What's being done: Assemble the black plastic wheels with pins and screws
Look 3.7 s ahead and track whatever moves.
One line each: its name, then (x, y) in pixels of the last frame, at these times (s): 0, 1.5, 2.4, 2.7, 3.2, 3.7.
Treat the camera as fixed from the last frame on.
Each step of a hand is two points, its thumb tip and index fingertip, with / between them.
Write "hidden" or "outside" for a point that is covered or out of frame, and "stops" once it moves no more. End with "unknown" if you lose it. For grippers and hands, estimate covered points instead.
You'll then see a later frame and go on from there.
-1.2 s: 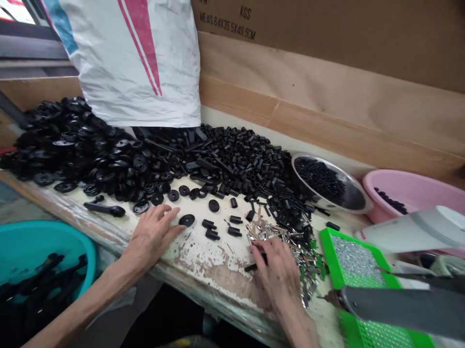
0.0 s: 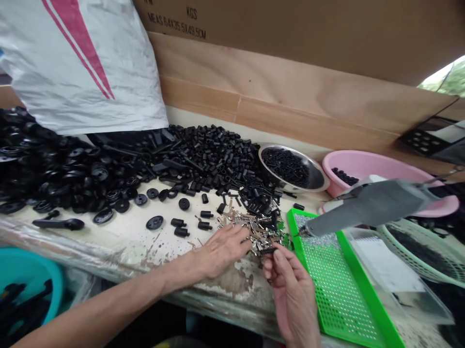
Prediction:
black plastic cylindrical sleeve: (267, 251) (217, 271) (202, 268) (180, 259) (174, 256) (171, 250)
left hand: (241, 249)/(249, 252) (207, 275)/(224, 273) (195, 272)/(209, 266) (176, 258)/(189, 255) (168, 255)/(180, 248) (161, 251)/(170, 240)
right hand: (275, 251)/(274, 244) (224, 270)/(223, 278) (213, 269)/(203, 267) (198, 263)/(193, 248) (246, 229)/(244, 222) (254, 216)/(252, 215)

